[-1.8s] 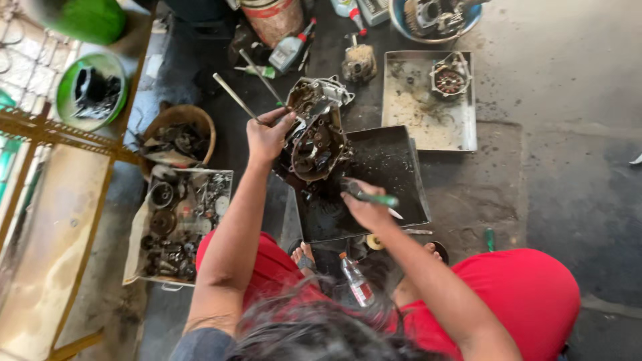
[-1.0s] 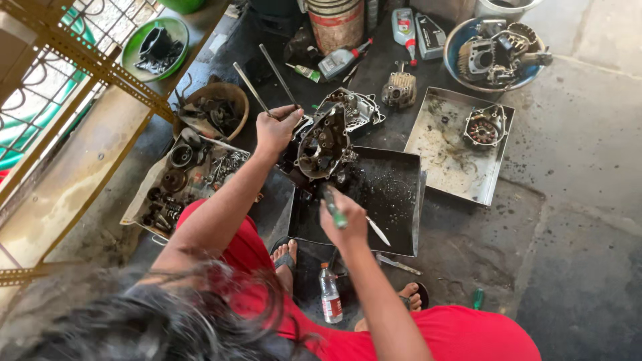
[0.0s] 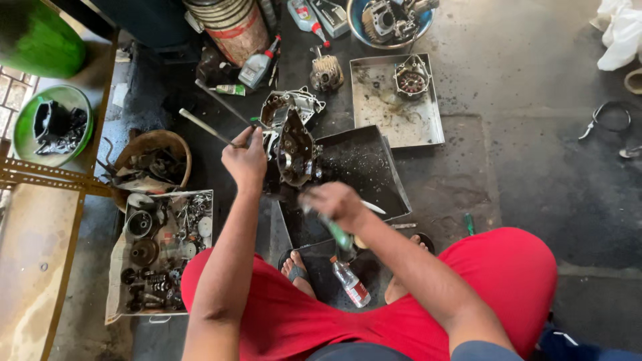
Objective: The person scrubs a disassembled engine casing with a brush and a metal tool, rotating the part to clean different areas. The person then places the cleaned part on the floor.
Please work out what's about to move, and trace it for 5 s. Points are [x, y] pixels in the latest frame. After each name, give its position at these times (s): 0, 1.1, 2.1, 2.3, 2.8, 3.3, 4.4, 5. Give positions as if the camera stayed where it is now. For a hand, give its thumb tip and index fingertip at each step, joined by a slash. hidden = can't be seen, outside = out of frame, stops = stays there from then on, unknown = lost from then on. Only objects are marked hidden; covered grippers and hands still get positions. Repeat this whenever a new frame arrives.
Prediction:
engine crankcase half with two long studs: [295, 152] [296, 149] [293, 149] [290, 144] [288, 137] [285, 147] [308, 159] [300, 156]
green-handled brush: [331, 226] [332, 218] [325, 234] [329, 211] [309, 153] [312, 100] [384, 117] [335, 164]
left hand: [258, 129]/[253, 128] [268, 129]/[260, 120] [280, 135]/[265, 119] [283, 134]/[268, 119] [270, 117]/[272, 111] [260, 134]/[264, 117] [289, 149]/[293, 133] [274, 127]/[285, 128]
right hand: [315, 207]/[305, 197] [323, 212]/[319, 197] [309, 220]/[301, 201] [309, 200]/[303, 178] [297, 162]/[289, 146] [294, 126]/[298, 116] [347, 121]/[351, 110] [328, 152]/[330, 135]

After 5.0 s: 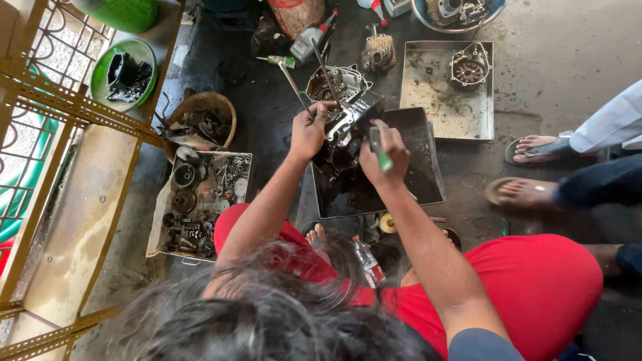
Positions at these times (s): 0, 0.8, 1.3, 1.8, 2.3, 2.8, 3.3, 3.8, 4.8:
engine crankcase half with two long studs: [345, 135] [337, 136] [342, 145] [343, 154] [342, 145] [342, 147] [341, 155] [338, 160] [332, 166]
green-handled brush: [378, 148] [395, 166] [428, 154] [396, 176] [418, 158] [390, 195] [408, 183] [428, 170] [369, 136]
left hand: [324, 104]/[334, 106] [298, 107]/[317, 112] [282, 95]/[317, 116] [311, 105]/[273, 88] [313, 101]/[280, 87] [310, 109]/[278, 97] [312, 115]/[285, 98] [309, 119]/[283, 99] [327, 122]/[307, 92]
right hand: [373, 136]/[378, 119] [368, 166]/[371, 150] [408, 148]/[413, 133] [382, 166]/[387, 150] [403, 157]/[407, 142] [376, 182]/[376, 165] [392, 175]/[397, 159] [394, 158]/[399, 142] [345, 140]/[349, 126]

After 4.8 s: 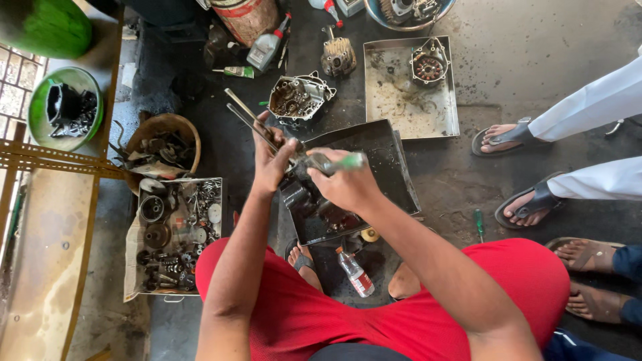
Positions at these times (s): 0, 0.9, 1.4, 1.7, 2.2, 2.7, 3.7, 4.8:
engine crankcase half with two long studs: [303, 187] [301, 191] [311, 194] [308, 174] [301, 170] [297, 175] [302, 168] [302, 166]
green-handled brush: [333, 162] [316, 178] [317, 176] [384, 176] [390, 184] [362, 198] [338, 188] [298, 212]
left hand: [291, 144]/[266, 114] [287, 143]/[268, 115] [301, 150]/[278, 113] [278, 146]/[261, 105] [287, 143]/[287, 127] [283, 160]/[283, 136] [280, 151]/[279, 129] [282, 149]/[280, 126]
right hand: [310, 168]/[312, 154] [298, 173]/[295, 153] [323, 178]/[302, 169] [367, 179]/[364, 161] [382, 183]/[382, 167] [337, 199]/[334, 184] [328, 194]/[322, 183] [296, 214]/[287, 197]

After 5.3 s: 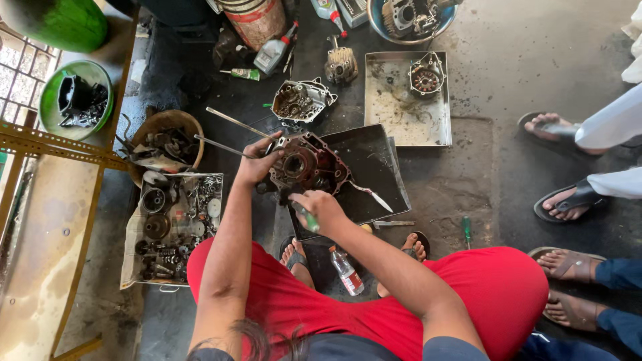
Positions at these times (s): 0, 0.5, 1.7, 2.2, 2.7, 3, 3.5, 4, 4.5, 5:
engine crankcase half with two long studs: [305, 166] [302, 171] [302, 172] [306, 172] [311, 176] [310, 174] [308, 172] [308, 173] [312, 173] [313, 177]
green-handled brush: [304, 214] [317, 169] [324, 166] [342, 172] [341, 179] [352, 174] [353, 184] [343, 169] [351, 173] [358, 192]
left hand: [285, 152]/[283, 130] [286, 152]/[284, 132] [284, 148]/[283, 132] [284, 150]/[283, 134] [290, 159]/[288, 140] [289, 155]/[286, 136] [289, 153]/[289, 133] [292, 155]/[290, 135] [297, 158]/[296, 138] [295, 160]/[294, 142]
right hand: [298, 206]/[292, 192] [300, 165]/[303, 152] [303, 169]/[306, 157] [349, 193]/[351, 182] [354, 210]/[352, 190] [368, 197]/[369, 182] [340, 178]/[338, 166] [339, 179]/[331, 163] [348, 182]/[335, 166] [352, 185]/[356, 175]

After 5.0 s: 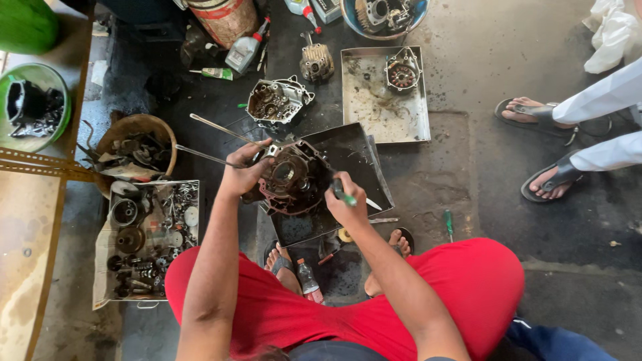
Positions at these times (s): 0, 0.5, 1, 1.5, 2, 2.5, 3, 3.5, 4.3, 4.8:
green-handled brush: [339, 191] [357, 186] [358, 207] [353, 208] [353, 214] [348, 215] [359, 181] stops
left hand: [272, 160]/[270, 143] [285, 170]/[285, 147] [287, 181]/[285, 158] [283, 186]/[281, 165] [276, 182]/[272, 160] [274, 178]/[270, 157] [274, 178]/[270, 155] [277, 181]/[273, 160] [289, 180]/[284, 158] [292, 179]/[287, 158]
right hand: [333, 184]/[336, 173] [351, 187]/[350, 173] [350, 214]/[345, 196] [339, 215]/[332, 198] [334, 217]/[328, 199] [336, 218]/[330, 202] [336, 193]/[343, 181] [350, 189]/[361, 187] [320, 307]/[321, 304] [323, 317]/[323, 310]

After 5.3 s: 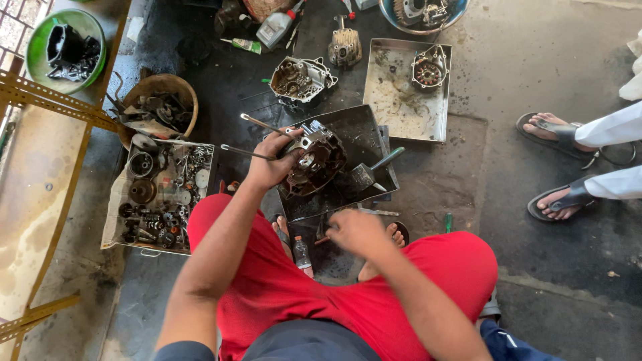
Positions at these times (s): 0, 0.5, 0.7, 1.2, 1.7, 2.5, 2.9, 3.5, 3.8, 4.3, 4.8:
engine crankcase half with two long studs: [313, 158] [306, 159] [306, 158] [307, 158] [308, 155] [303, 155] stops
green-handled brush: [375, 167] [375, 167] [375, 167] [373, 174] [375, 183] [357, 176] [343, 174] [321, 192] [313, 186] [333, 181] [369, 178]
left hand: [301, 152]/[300, 129] [291, 147]/[288, 124] [286, 144]/[285, 122] [287, 145]/[286, 123] [291, 140]/[290, 119] [281, 138]/[280, 117] [278, 136]/[276, 115] [283, 140]/[281, 118] stops
right hand: [329, 234]/[335, 225] [403, 138]/[424, 131] [389, 135]/[398, 129] [381, 160]/[387, 155] [383, 170]/[390, 167] [351, 185]/[348, 167] [336, 181]/[330, 165] [321, 179]/[313, 161] [314, 182]/[316, 170] [324, 175]/[329, 164] [348, 168]/[352, 164]

